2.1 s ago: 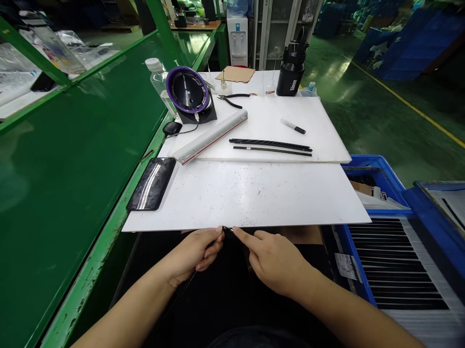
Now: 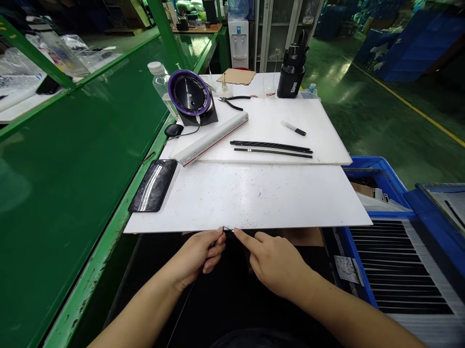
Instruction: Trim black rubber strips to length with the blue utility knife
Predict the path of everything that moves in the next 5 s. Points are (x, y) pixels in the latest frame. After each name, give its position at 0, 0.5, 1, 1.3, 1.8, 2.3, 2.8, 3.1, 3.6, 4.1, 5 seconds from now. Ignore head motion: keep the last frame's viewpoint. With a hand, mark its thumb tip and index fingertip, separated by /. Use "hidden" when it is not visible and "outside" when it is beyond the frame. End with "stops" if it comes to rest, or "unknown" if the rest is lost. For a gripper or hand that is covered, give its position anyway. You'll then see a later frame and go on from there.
black rubber strip: (190, 291) (192, 287) (192, 287) (192, 287) (191, 288) (192, 288) (191, 286) (191, 286) (191, 286) (196, 274) (210, 244)

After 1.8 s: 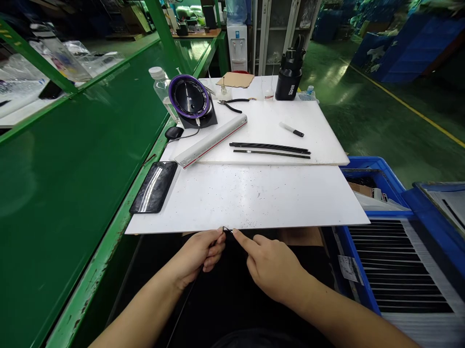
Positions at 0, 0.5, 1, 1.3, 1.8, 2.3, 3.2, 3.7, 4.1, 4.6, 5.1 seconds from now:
black rubber strip: (192, 287) (192, 287) (192, 286) (191, 285) (191, 285) (197, 274) (210, 244) stops

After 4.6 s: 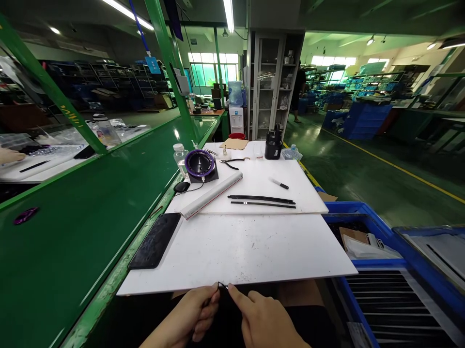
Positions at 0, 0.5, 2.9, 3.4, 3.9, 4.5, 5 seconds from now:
blue utility knife: (227, 287) (227, 287) (315, 252) (299, 260) (259, 272) (267, 271) (261, 278)
black rubber strip: (207, 304) (207, 304) (242, 262) (282, 299) (239, 294) (177, 313) (179, 311)
right hand: (250, 318)/(228, 287) (250, 317)/(228, 286) (304, 247)/(303, 249) (287, 275)/(286, 278) (253, 281)/(246, 275) (266, 274)/(254, 272) (260, 285)/(249, 269)

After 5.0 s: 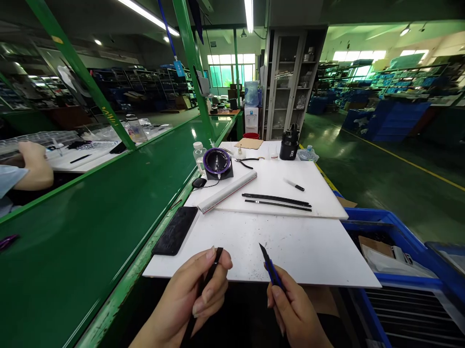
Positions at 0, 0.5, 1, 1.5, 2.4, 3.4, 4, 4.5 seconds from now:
blue utility knife: (275, 276) (253, 291) (235, 283) (235, 282) (235, 285) (289, 234) (268, 282) (281, 267)
black rubber strip: (200, 295) (207, 306) (200, 331) (197, 338) (196, 337) (204, 327) (248, 295) (245, 301)
left hand: (218, 249)/(227, 269) (224, 277)/(222, 294) (226, 280)/(223, 296) (228, 277)/(224, 294) (229, 277)/(225, 293) (223, 281)/(228, 300) (248, 292)/(256, 321) (250, 293)/(259, 324)
right hand: (274, 283)/(262, 266) (261, 300)/(244, 275) (253, 302)/(236, 281) (254, 302)/(236, 281) (256, 312)/(237, 283) (296, 250)/(287, 231) (253, 296)/(247, 291) (269, 271)/(267, 282)

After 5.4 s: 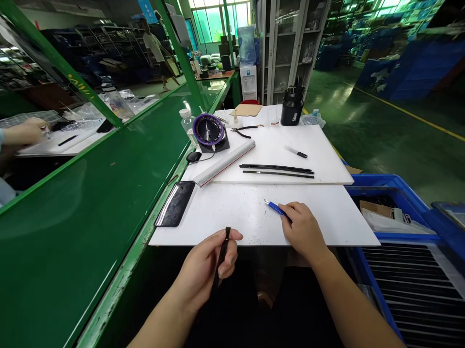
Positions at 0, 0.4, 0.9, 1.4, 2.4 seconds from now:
black rubber strip: (219, 266) (252, 265) (261, 260) (273, 232) (265, 211)
long gray plastic housing: (225, 162) (225, 162) (220, 163) (211, 175) (233, 203)
left hand: (228, 231)/(240, 237) (257, 252)/(262, 280) (199, 189)/(197, 183) (174, 185)/(178, 182) (166, 220)/(183, 212)
right hand: (285, 214)/(278, 206) (253, 257)/(248, 260) (314, 230)/(307, 233) (333, 215)/(327, 217) (330, 205)/(330, 207)

